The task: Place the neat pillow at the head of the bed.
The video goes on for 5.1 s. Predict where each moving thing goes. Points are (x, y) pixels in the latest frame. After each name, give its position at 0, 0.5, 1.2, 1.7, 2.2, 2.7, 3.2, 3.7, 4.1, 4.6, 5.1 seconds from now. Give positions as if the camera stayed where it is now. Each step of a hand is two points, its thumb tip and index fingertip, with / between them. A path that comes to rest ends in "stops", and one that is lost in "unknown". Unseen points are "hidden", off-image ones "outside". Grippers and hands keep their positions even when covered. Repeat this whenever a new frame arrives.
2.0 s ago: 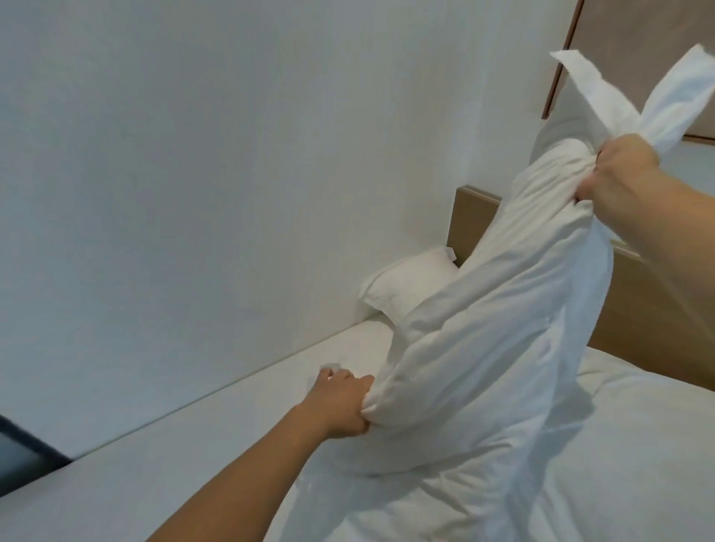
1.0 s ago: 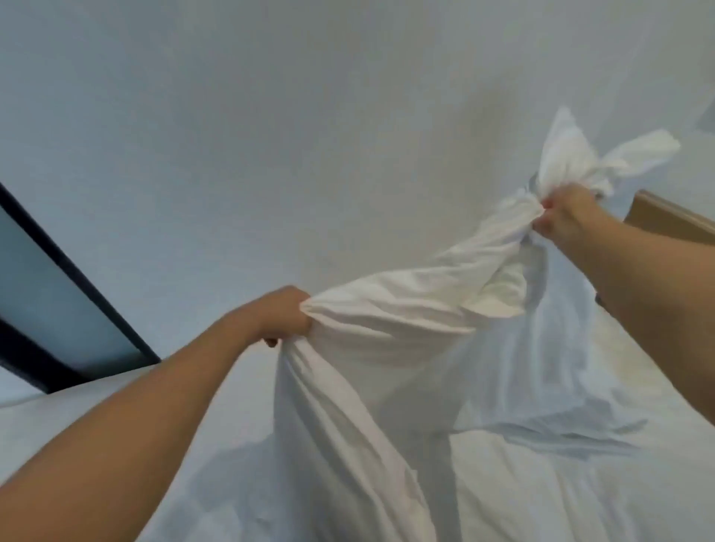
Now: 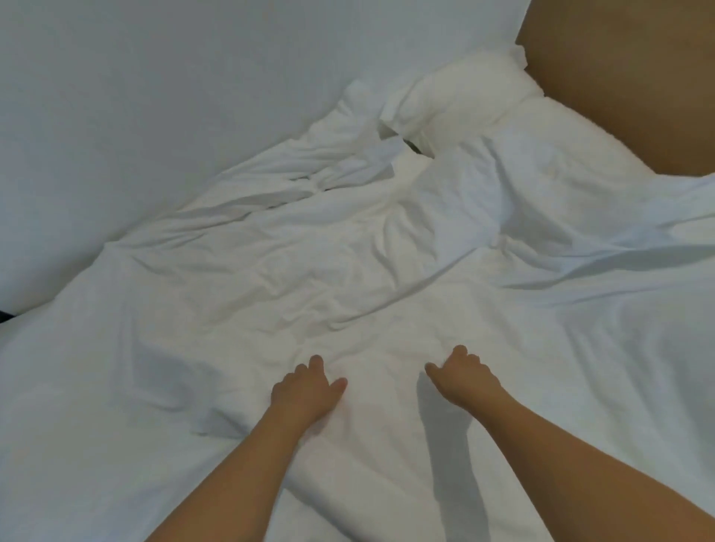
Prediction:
white pillow in loose pillowcase: (374, 324) (396, 336) (370, 413) (365, 433) outside outside outside outside outside outside hidden
left hand: (345, 378)/(318, 368) (374, 312)/(376, 321) (346, 486)/(334, 441) (349, 481)/(337, 436) outside outside outside outside outside outside unknown
right hand: (431, 365)/(457, 357) (458, 334)/(462, 332) (393, 473)/(403, 419) (398, 479)/(414, 447) outside outside outside outside outside outside unknown

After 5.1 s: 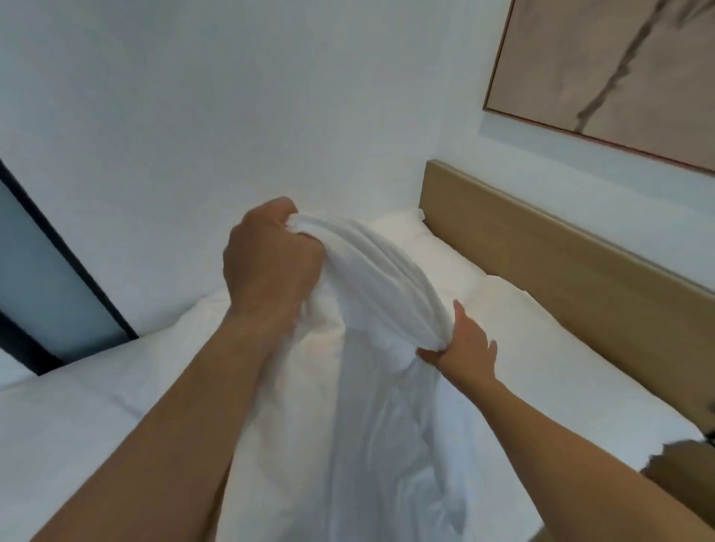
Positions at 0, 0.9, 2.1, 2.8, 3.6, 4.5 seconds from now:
white pillow in loose pillowcase: (352, 391) (468, 326) (513, 212) (608, 252) (678, 289) (681, 319)
left hand: (301, 242)/(292, 245) (391, 166)/(395, 173) (251, 78)/(238, 73) (465, 88)/(446, 73) (535, 177)/(567, 131) (597, 190)/(576, 206)
right hand: (418, 350)/(448, 315) (504, 293)/(489, 272) outside/(575, 2) (658, 112)/(646, 105) (658, 80)/(631, 102) (667, 61)/(646, 118)

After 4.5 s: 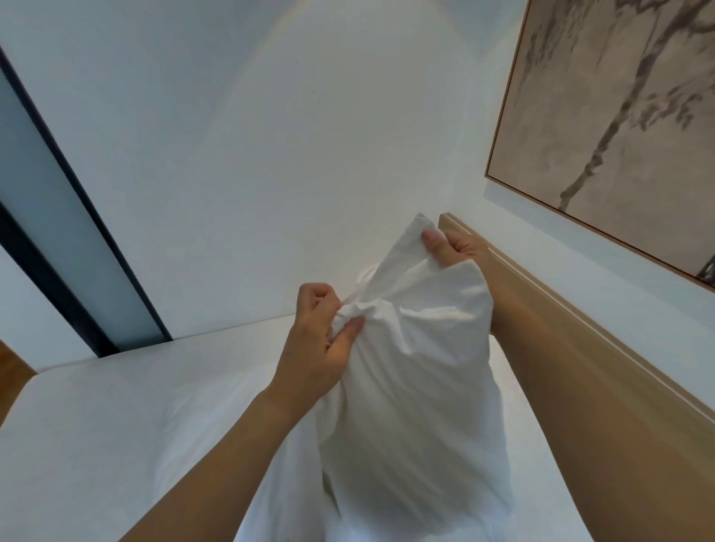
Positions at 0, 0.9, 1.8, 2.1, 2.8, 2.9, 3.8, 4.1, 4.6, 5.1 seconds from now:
white pillow in loose pillowcase: (391, 425) (391, 426) (394, 395) (374, 380) (378, 400) (371, 409) (355, 304) (365, 352) (377, 351) (361, 392)
left hand: (359, 314)/(345, 323) (332, 298)/(326, 320) (339, 347)/(336, 343) (347, 310)/(359, 265) (321, 347)/(313, 335) (293, 363)/(291, 359) (228, 183)/(227, 179) (227, 362)/(226, 363) (294, 220)/(293, 223) (303, 302)/(281, 282)
right hand: (423, 227)/(427, 260) (401, 315)/(404, 290) (526, 161)/(503, 181) (493, 163)/(475, 190) (493, 187)/(477, 195) (500, 193)/(482, 204) outside/(570, 46) (522, 16)/(521, 57) (378, 290)/(417, 198) (356, 282)/(368, 277)

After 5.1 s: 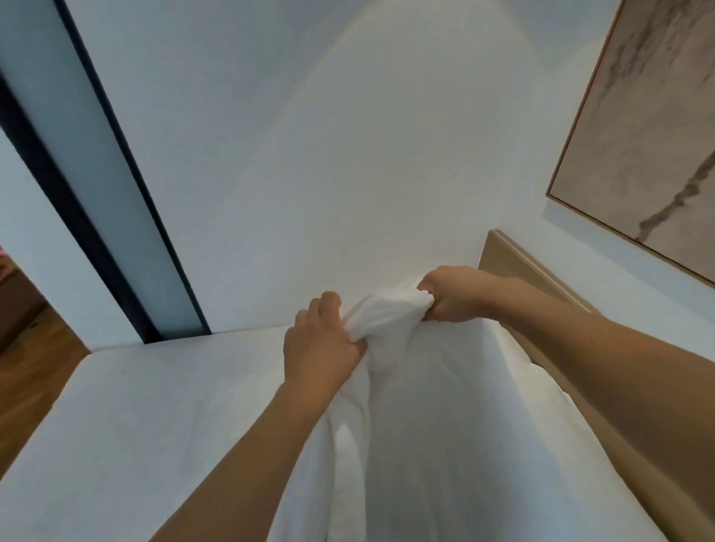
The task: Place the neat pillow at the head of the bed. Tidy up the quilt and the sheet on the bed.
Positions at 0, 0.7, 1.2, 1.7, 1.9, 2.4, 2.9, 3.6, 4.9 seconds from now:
white pillow in loose pillowcase: (419, 441) (374, 436) (261, 280) (211, 483) (243, 470) (301, 464) (361, 466) (378, 461) (404, 455)
left hand: (361, 333)/(339, 309) (373, 368)/(343, 367) (114, 51)/(103, 50) (64, 398)/(135, 387) (160, 380)/(166, 380) (254, 386)/(258, 374) (356, 450)/(354, 436) (369, 469)/(362, 472) (455, 461)/(453, 437)
right hand: (419, 315)/(433, 312) (436, 261)/(444, 261) (410, 35)/(428, 43) (375, 391)/(423, 342) (386, 404)/(425, 357) (365, 394)/(364, 384) (448, 486)/(480, 469) (426, 457)/(437, 461) (472, 468)/(504, 472)

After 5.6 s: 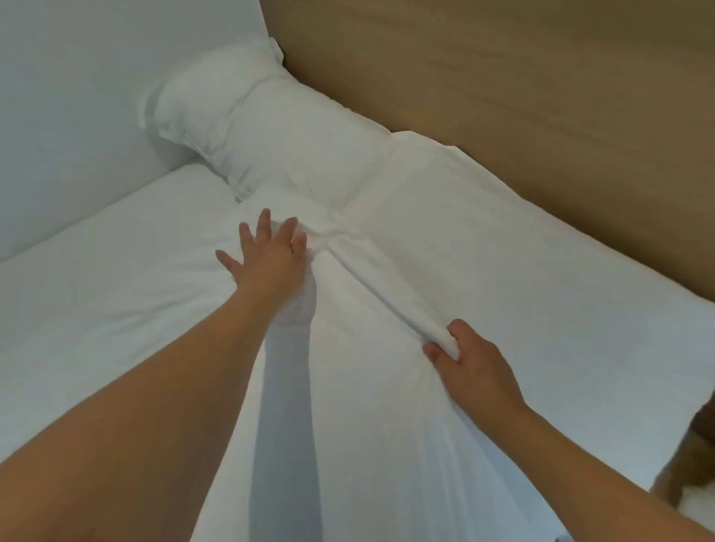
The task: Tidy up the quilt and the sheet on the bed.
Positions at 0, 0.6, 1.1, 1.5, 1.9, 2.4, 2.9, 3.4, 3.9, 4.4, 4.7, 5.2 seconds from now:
white pillow in loose pillowcase: (285, 408) outside outside outside outside outside outside outside outside outside outside outside
left hand: (297, 235)/(293, 221) (436, 513)/(415, 458) (417, 528)/(473, 461) outside/(387, 536) outside/(466, 518) outside outside outside outside outside outside outside
right hand: (426, 341)/(445, 351) (499, 504)/(492, 475) outside outside (530, 516)/(511, 493) (523, 518)/(508, 475) (540, 520)/(594, 468) outside outside outside/(26, 498) (143, 409)/(152, 365) (56, 384)/(82, 337)

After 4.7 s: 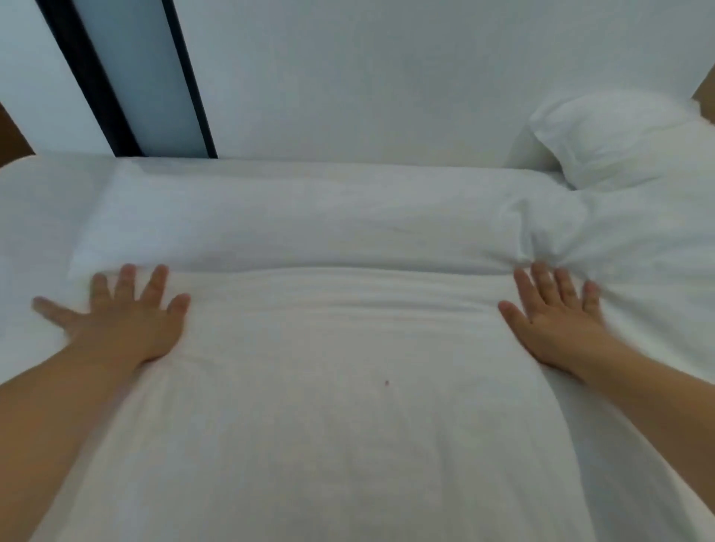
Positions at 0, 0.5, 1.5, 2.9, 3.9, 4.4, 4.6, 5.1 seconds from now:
white pillow in loose pillowcase: (363, 386) (332, 311) (318, 305) (447, 284) (498, 309) (364, 343) (329, 360) (309, 366)
left hand: (183, 292)/(156, 265) (211, 231)/(186, 219) (253, 253)/(250, 255) (403, 204)/(403, 194) (477, 247)/(470, 224) (249, 262)/(244, 234) (181, 283)/(163, 247) (174, 295)/(159, 263)
right hand: (507, 301)/(526, 271) (430, 236)/(444, 222) (358, 248)/(377, 253) (544, 189)/(548, 171) (565, 199)/(577, 188) (361, 293)/(392, 268) (265, 312)/(309, 279) (204, 364)/(247, 321)

